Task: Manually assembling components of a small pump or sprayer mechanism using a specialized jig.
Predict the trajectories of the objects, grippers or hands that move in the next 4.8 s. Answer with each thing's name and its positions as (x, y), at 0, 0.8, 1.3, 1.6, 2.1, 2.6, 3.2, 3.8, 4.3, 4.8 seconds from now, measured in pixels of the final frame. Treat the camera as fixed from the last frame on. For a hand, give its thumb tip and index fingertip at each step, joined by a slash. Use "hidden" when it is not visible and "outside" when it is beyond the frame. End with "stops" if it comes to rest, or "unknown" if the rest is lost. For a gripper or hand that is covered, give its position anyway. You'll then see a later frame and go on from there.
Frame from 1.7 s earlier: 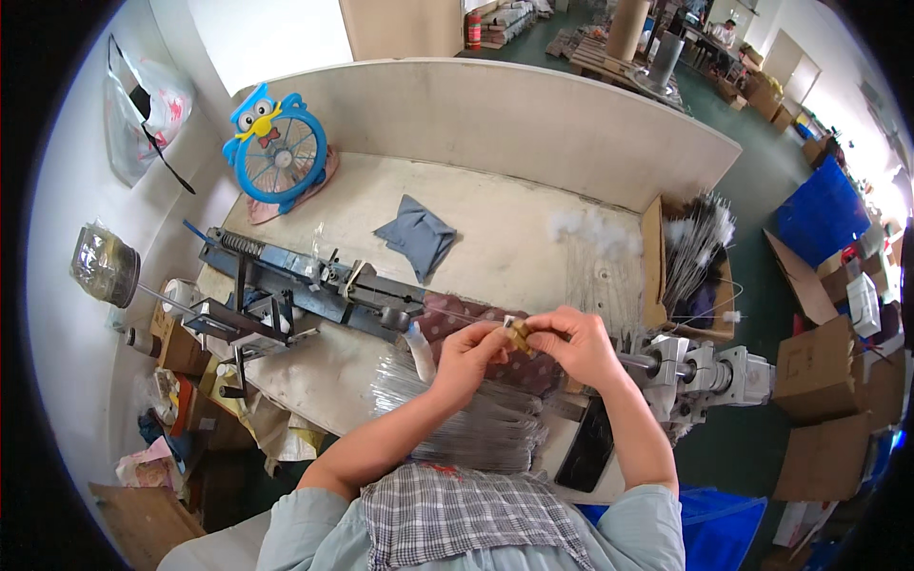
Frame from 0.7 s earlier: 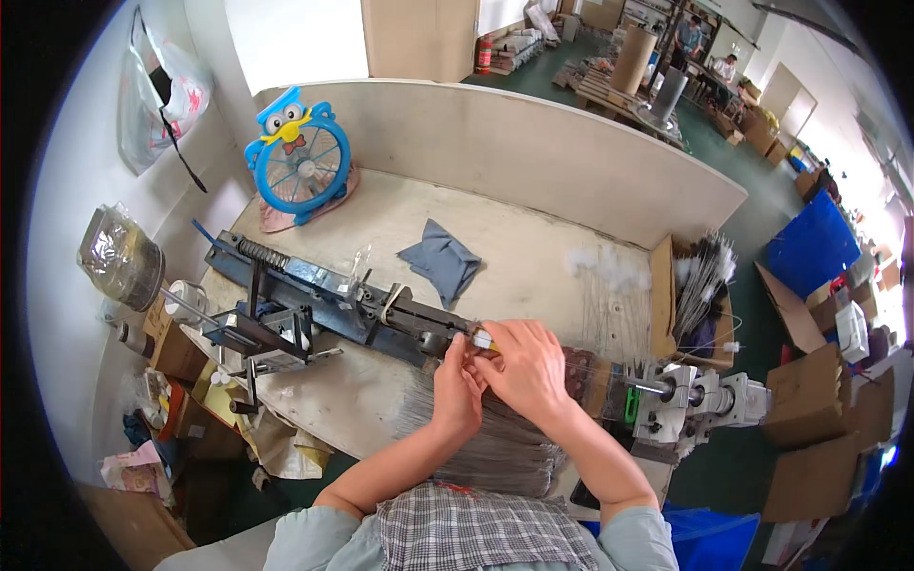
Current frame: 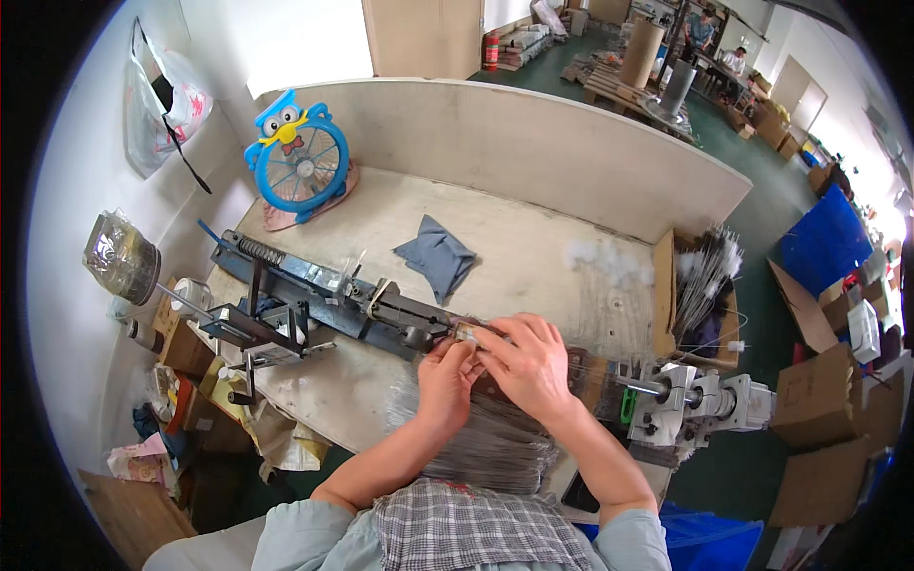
white wrapped lever handle: hidden hidden hidden hidden hidden (441, 371) (457, 378) (468, 383) (385, 342) (385, 342)
white bristle tuft: (466, 335) (465, 335) (468, 334) (467, 334) (485, 339) (485, 339) (485, 339) (485, 339) (485, 339) (495, 354)
thin metal wire: hidden hidden hidden hidden hidden hidden hidden hidden (531, 413) (568, 327)
left hand: (467, 343)/(468, 339) (460, 338)/(470, 337) (466, 341)/(467, 335) (473, 342)/(472, 331) (425, 336)/(466, 337) (413, 366)/(427, 357) (241, 378)/(254, 378) (478, 360)/(475, 359) (461, 396)/(480, 423) (560, 366)/(562, 361)
right hand: (488, 354)/(484, 333) (483, 350)/(483, 329) (487, 349)/(486, 328) (492, 352)/(489, 333) (507, 361)/(507, 348) (537, 405)/(536, 393) (559, 430)/(553, 424) (564, 426)/(560, 418) (597, 428)/(590, 412) (630, 366)/(626, 355)

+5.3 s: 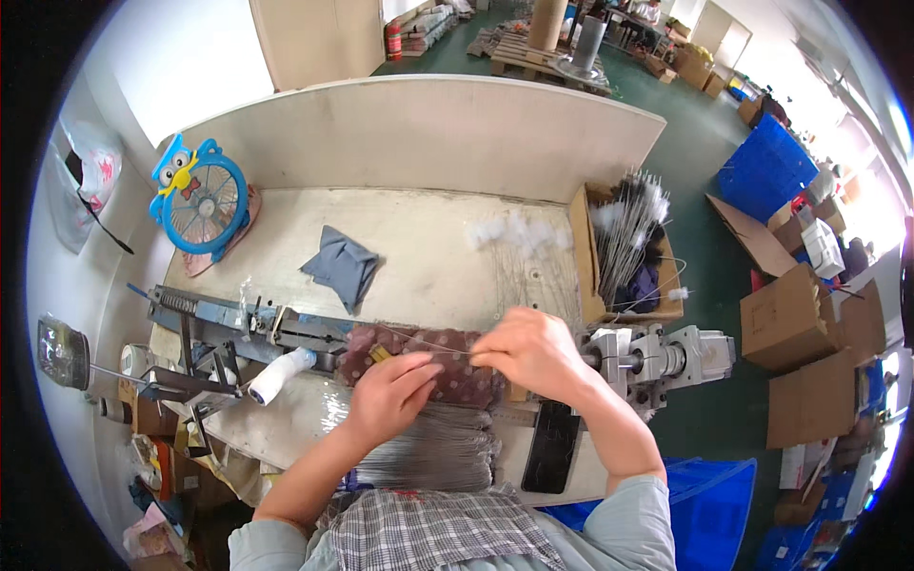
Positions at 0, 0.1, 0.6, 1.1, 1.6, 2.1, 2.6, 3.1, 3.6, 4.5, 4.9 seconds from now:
small yellow comb tool: (381, 355) (381, 355) (381, 355) (381, 355) (393, 372) (409, 377) (412, 378) (407, 399) (447, 352) (385, 342) (390, 348)
white wrapped lever handle: (280, 374) (280, 374) (336, 391) (361, 389) (357, 386) (357, 386) (357, 386) (357, 386) (357, 386) hidden hidden
white bristle tuft: hidden hidden hidden hidden hidden hidden hidden (265, 384) (427, 345) (387, 345) (382, 345)
thin metal wire: (450, 350) (435, 356) (429, 350) (417, 350) stops
left hand: (431, 386)/(441, 370) (403, 401)/(409, 385) (328, 360)/(356, 380) (378, 377)/(380, 377) (271, 386)/(280, 385) (221, 440)/(208, 437) (259, 381)/(273, 384) (264, 390)/(271, 391) (420, 357)/(433, 357) (380, 352)/(395, 357) (356, 344)/(393, 347)
right hand: (480, 359)/(480, 353) (426, 358)/(430, 353) (363, 347)/(368, 345) (414, 380)/(409, 368) (403, 378)/(404, 367) (417, 381)/(420, 367) (421, 381)/(423, 366) (434, 396)/(420, 383) (467, 356)/(463, 339) (401, 343)/(401, 334) (397, 343)/(400, 332)

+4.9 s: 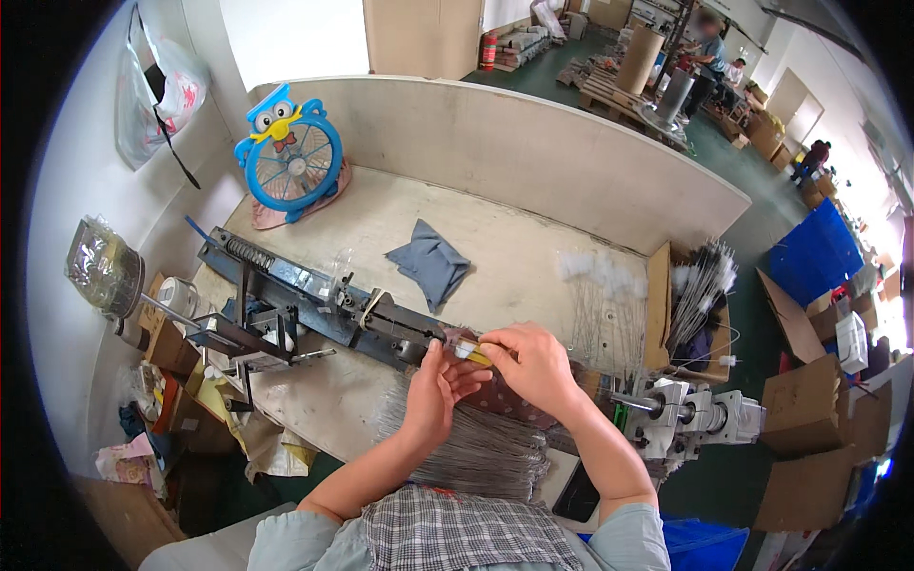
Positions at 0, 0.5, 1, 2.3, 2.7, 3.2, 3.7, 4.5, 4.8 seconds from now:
small yellow comb tool: (478, 355) (472, 349) (466, 342) hidden (467, 339) (465, 361) stops
white bristle tuft: (464, 350) (460, 347) (452, 353) (457, 355) (458, 353) (463, 355) (484, 356) stops
left hand: (440, 343)/(475, 354) (458, 355)/(468, 349) (460, 356)/(465, 346) (446, 354)/(462, 351) (464, 354)/(464, 342) (460, 353)/(465, 347) (435, 364)/(458, 357) (230, 383)/(246, 384) (427, 381)/(428, 372)
right hand: (485, 352)/(487, 341) (481, 363)/(481, 342) (478, 366)/(475, 346) (483, 365)/(485, 345) (484, 367)/(487, 347) (512, 370)/(514, 358) (516, 387)/(519, 374) (551, 443)/(545, 434) (556, 439)/(544, 428)

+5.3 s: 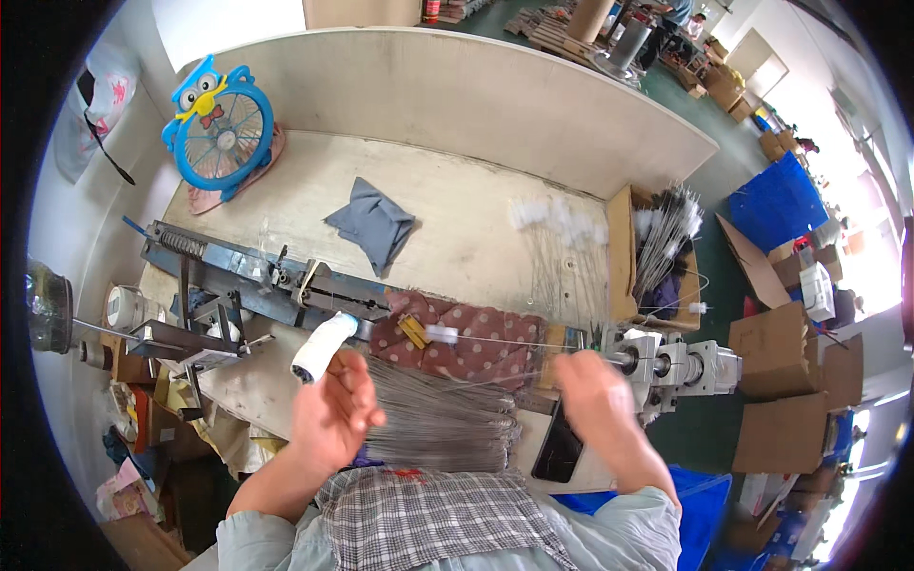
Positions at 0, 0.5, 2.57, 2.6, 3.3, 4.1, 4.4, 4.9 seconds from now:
small yellow comb tool: (414, 333) (414, 333) (414, 333) (414, 333) (411, 365) (483, 333) (493, 341) (426, 311)
white wrapped lever handle: (323, 347) (323, 347) (397, 361) (398, 361) (382, 354) (382, 354) (382, 354) hidden
white bristle tuft: hidden hidden hidden hidden hidden (458, 322) (456, 319) (423, 314)
thin metal wire: (500, 380) (559, 232) (451, 335) (451, 335) (451, 335) (451, 335) (451, 335) hidden
left hand: (313, 348)/(359, 364) (535, 338)/(534, 330) (405, 345)/(404, 346) (403, 341)/(406, 343) (252, 347)/(264, 350) (454, 333)/(463, 339) (452, 331)/(462, 335) (419, 321)/(432, 329)
right hand: (571, 387)/(565, 371) (587, 320)/(587, 307) (455, 358)/(450, 347) (456, 370)/(451, 358) (431, 364)/(439, 354) (495, 334)/(491, 319) (502, 339)/(495, 326) (442, 314)/(444, 305)

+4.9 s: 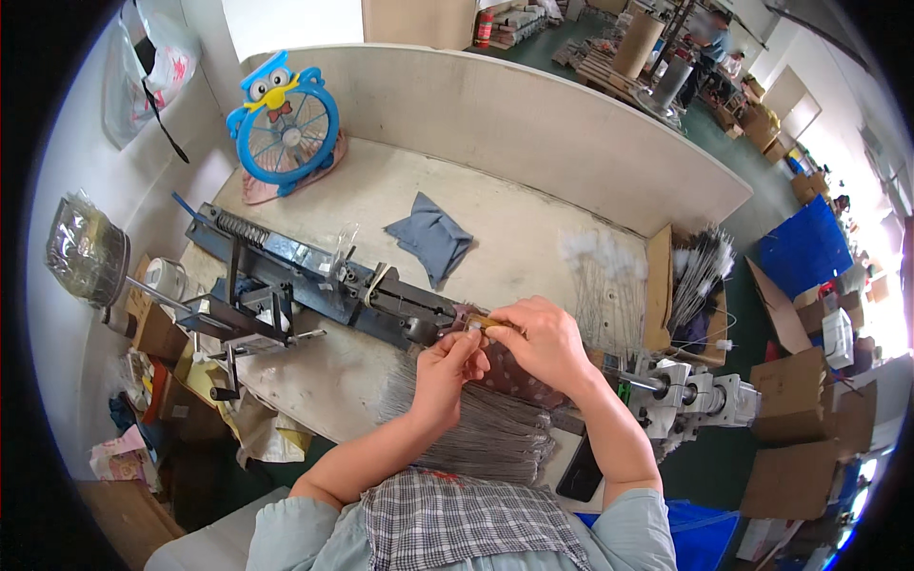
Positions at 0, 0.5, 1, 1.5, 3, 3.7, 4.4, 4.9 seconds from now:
black crank handle: (224, 394) (224, 394) (224, 394) (224, 394) (224, 394) (224, 394) (214, 378) (228, 397)
white bristle tuft: (474, 328) (469, 329) (470, 325) (473, 329) (476, 330) (492, 335) stops
left hand: (471, 335)/(482, 343) (441, 326)/(478, 332) (459, 332)/(463, 331) (465, 335)/(471, 330) (471, 337)/(472, 331) (426, 328)/(474, 331) (208, 366)/(224, 372) (277, 371)/(292, 366)
right hand: (495, 329)/(497, 321) (471, 345)/(479, 319) (489, 347)/(487, 329) (490, 349)/(489, 329) (491, 344)/(491, 327) (517, 360)/(517, 346) (508, 450)/(516, 444) (552, 431)/(550, 429)

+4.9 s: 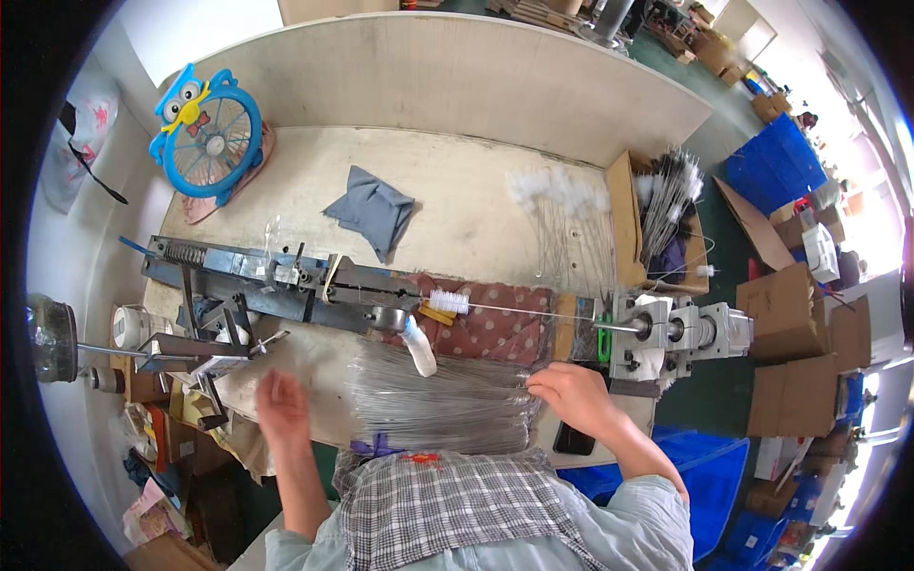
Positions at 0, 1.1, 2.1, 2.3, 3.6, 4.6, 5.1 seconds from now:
small yellow comb tool: (436, 313) (436, 313) hidden hidden (439, 342) (509, 313) (433, 279)
white wrapped lever handle: (418, 347) (418, 347) (326, 336) (305, 332) (398, 344) (398, 344) hidden
white bristle tuft: (448, 301) (454, 319) hidden hidden hidden hidden hidden
white bristle tuft: hidden hidden hidden hidden (266, 345) (490, 301) (417, 294)
thin metal wire: hidden (520, 209) (520, 315) (499, 313) (469, 315) stops
left hand: (255, 382)/(269, 373) (541, 316)/(541, 311) (340, 330)/(365, 340) (319, 324)/(345, 346) (261, 352)/(275, 353) (481, 316)/(488, 317) (417, 306)/(425, 309)
right hand: (535, 388)/(533, 386) (584, 304)/(583, 287) (406, 305)/(408, 299) (409, 303)/(411, 297) (446, 339)/(447, 330) (516, 315)/(511, 298) (446, 290)/(450, 277)

